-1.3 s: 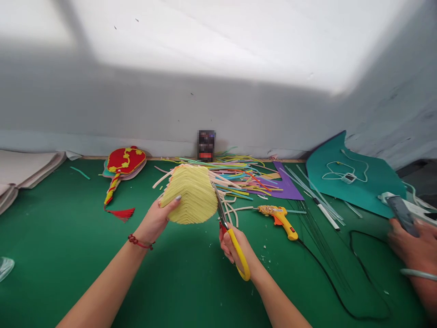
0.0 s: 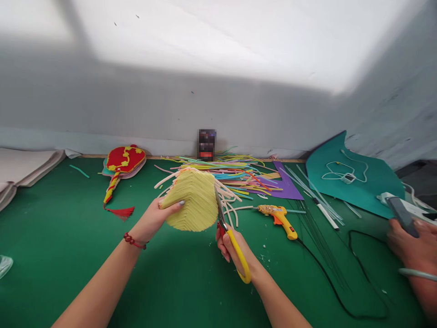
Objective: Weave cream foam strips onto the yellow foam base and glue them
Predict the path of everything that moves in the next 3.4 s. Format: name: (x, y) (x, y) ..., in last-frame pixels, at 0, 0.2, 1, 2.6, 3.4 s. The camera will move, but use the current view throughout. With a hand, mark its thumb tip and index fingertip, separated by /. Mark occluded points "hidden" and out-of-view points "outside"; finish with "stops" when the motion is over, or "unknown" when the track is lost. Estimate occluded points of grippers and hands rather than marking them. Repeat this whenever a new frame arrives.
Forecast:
yellow ribbed foam base with attached cream strips: (190, 200) (191, 200) (191, 202) (195, 203) (199, 208)
left hand: (185, 203)/(188, 196) (184, 203)/(188, 196) (186, 203)/(190, 198) (190, 208)/(193, 201) (192, 212)/(197, 207)

